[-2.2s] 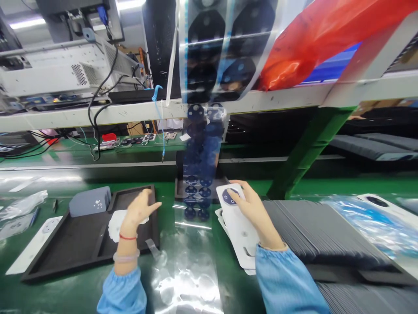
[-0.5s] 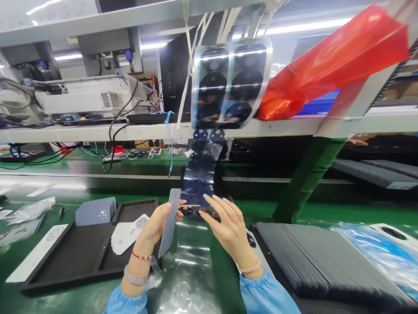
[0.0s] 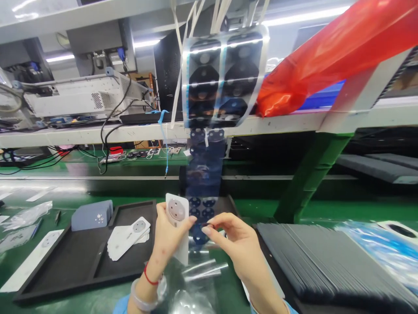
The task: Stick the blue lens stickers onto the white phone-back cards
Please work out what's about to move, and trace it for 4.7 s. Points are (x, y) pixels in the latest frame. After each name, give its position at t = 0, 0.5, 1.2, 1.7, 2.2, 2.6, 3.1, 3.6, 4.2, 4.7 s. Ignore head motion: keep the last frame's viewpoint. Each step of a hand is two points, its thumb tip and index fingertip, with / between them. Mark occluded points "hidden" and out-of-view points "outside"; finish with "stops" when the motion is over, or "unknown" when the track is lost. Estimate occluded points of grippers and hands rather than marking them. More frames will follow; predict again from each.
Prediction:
white phone-back card: (178, 228) (207, 252) (208, 256) (207, 256) (206, 254) (205, 255) (205, 255) (206, 254) (204, 244) (207, 250)
blue lens sticker: (201, 235) (204, 223) (204, 228) (203, 228) (203, 228) (203, 227) (203, 228) (201, 229) (200, 226) (207, 234)
left hand: (193, 216)/(172, 208) (212, 233)/(198, 219) (209, 242)/(193, 217) (208, 241)/(192, 218) (206, 242)/(197, 218) (194, 234)/(195, 214) (194, 233)/(195, 214) (192, 229)/(197, 229) (198, 231)/(196, 229) (207, 244)/(201, 227)
right hand: (202, 226)/(208, 230) (208, 220)/(211, 225) (209, 224)/(214, 231) (209, 225)/(214, 232) (209, 226)/(213, 233) (208, 225)/(213, 231) (208, 222)/(212, 229) (206, 225)/(209, 229) (201, 231)/(229, 206) (203, 240)/(204, 221)

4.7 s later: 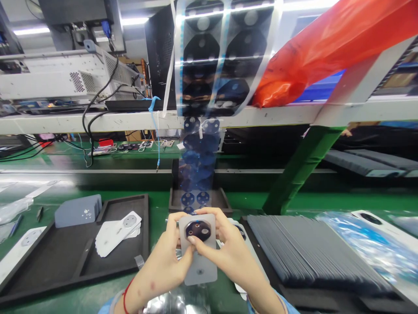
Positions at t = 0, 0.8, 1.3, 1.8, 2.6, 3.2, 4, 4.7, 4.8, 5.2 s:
white phone-back card: (199, 249) (205, 251) (209, 251) (210, 264) (237, 254) (252, 258) stops
white phone-back card: (120, 233) (120, 233) (120, 233) (120, 233) (122, 230) (125, 228) (151, 229) (157, 224) (167, 232) (190, 249)
blue lens sticker: (198, 231) (197, 228) (199, 228) (198, 231) (234, 235) (241, 236) stops
clear film strip of blue lens stickers: (198, 168) (198, 168) (198, 168) (198, 168) (198, 168) (195, 180) (193, 171) (196, 172) (200, 162) (200, 162)
left hand: (198, 241)/(192, 223) (201, 236)/(189, 218) (202, 236)/(190, 218) (202, 242)/(186, 218) (135, 223)/(130, 214) (142, 222)/(138, 209) (156, 195)/(172, 208) (169, 203)/(159, 199) (181, 214)/(165, 206) (198, 223)/(187, 215)
right hand: (194, 236)/(195, 216) (197, 216)/(201, 221) (198, 215)/(197, 222) (204, 214)/(198, 222) (225, 239)/(234, 227) (202, 234)/(214, 210) (185, 217)/(187, 198) (203, 221)/(209, 221) (201, 220)/(208, 217) (196, 217)/(203, 223)

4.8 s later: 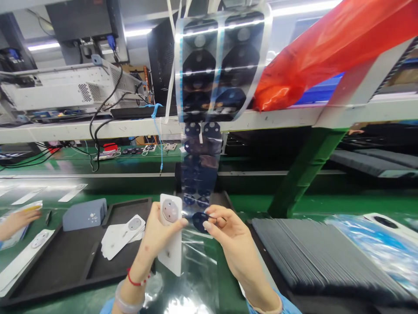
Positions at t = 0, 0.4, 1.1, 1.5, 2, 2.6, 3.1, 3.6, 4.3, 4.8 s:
white phone-back card: (170, 235) (193, 251) (199, 249) (200, 251) (200, 252) (200, 252) (210, 254) (211, 256) (208, 252) (248, 244)
blue lens sticker: (201, 222) (199, 224) (198, 226) (198, 226) (198, 227) (198, 225) (205, 232) (206, 233) (205, 232) (239, 217)
left hand: (185, 217)/(169, 209) (201, 226)/(190, 218) (202, 235)/(193, 216) (202, 235)/(193, 216) (203, 236)/(193, 217) (192, 229)/(194, 218) (205, 235)/(203, 225) (206, 236)/(202, 225) (195, 229)/(201, 222) (154, 219)/(152, 209)
right hand: (204, 223)/(211, 220) (199, 220)/(207, 226) (200, 222)/(209, 231) (198, 223)/(207, 232) (198, 224)/(206, 232) (197, 225)/(204, 231) (200, 220)/(203, 221) (202, 220)/(205, 224) (198, 231)/(202, 221) (234, 210)/(232, 206)

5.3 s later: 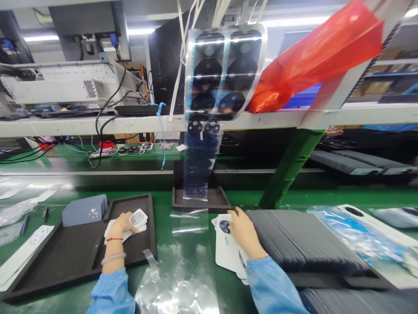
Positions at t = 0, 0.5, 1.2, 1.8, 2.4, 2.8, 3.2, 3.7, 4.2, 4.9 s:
white phone-back card: (230, 242) (237, 246) (247, 232) stops
white phone-back card: (130, 227) (140, 221) (161, 209) (187, 208) (179, 206) (162, 199) (199, 204) (215, 210) stops
blue lens sticker: hidden hidden hidden hidden (194, 211) (192, 239) (202, 217) (203, 211) stops
clear film strip of blue lens stickers: (199, 163) (199, 163) (191, 165) (193, 167) (195, 167) (188, 169) (201, 162) stops
right hand: (226, 223)/(225, 213) (225, 231)/(221, 218) (199, 193)/(208, 177) (200, 204)/(195, 198) (193, 216)/(191, 198) (196, 231)/(199, 236) (203, 211)/(210, 216) (205, 208)/(211, 214) stops

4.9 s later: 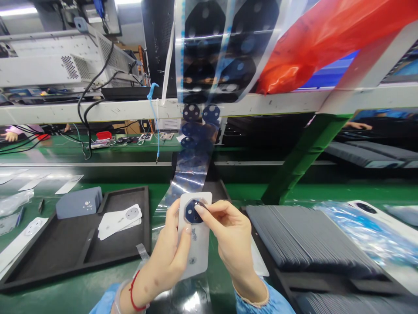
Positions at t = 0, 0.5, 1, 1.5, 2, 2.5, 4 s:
white phone-back card: (193, 235) (193, 229) (197, 234) (191, 247) (190, 223) (239, 228) (246, 231)
blue lens sticker: (195, 211) (192, 212) (197, 217) (192, 216) (188, 202) (232, 212) (238, 214)
left hand: (187, 224)/(184, 199) (186, 220)/(186, 212) (196, 224)/(192, 213) (191, 217)/(179, 204) (192, 207)/(182, 197) (175, 196)/(169, 189) (133, 211)/(130, 207)
right hand: (197, 208)/(203, 213) (192, 212)/(225, 186) (197, 208)/(197, 209) (198, 215)/(188, 199) (185, 230)/(189, 188) (230, 221)/(229, 196) (181, 213)/(182, 214)

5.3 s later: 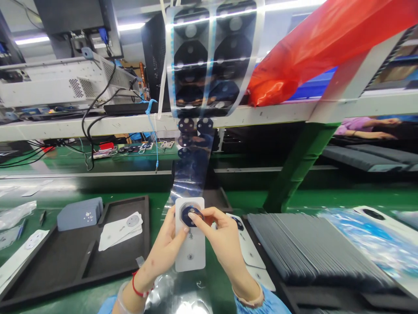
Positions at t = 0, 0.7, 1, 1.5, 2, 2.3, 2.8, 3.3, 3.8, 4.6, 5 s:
white phone-back card: (190, 234) (190, 236) (189, 234) (193, 243) (191, 242) (187, 246) (214, 225) (239, 241) stops
white phone-back card: (121, 230) (121, 230) (121, 230) (121, 230) (121, 230) (121, 230) (121, 230) (126, 226) (143, 216) (165, 246) (184, 261)
blue lens sticker: (191, 215) (191, 214) (190, 214) (193, 222) (192, 221) (187, 221) (214, 208) (233, 224) stops
left hand: (191, 222)/(189, 204) (191, 224)/(189, 206) (189, 222)/(190, 205) (199, 227)/(190, 216) (191, 223)/(189, 215) (190, 224)/(183, 215) (164, 215)/(157, 195) (135, 223)/(131, 217) (154, 206)/(146, 199) (175, 230)/(189, 215) (182, 295)/(193, 234)
right hand: (191, 214)/(196, 219) (191, 214)/(196, 219) (191, 213)/(193, 218) (191, 211)/(194, 207) (191, 212)/(191, 211) (193, 215)/(186, 204) (215, 202)/(217, 196) (224, 205)/(223, 198) (184, 208)/(186, 204) (204, 208)/(212, 199) (193, 229)/(184, 206)

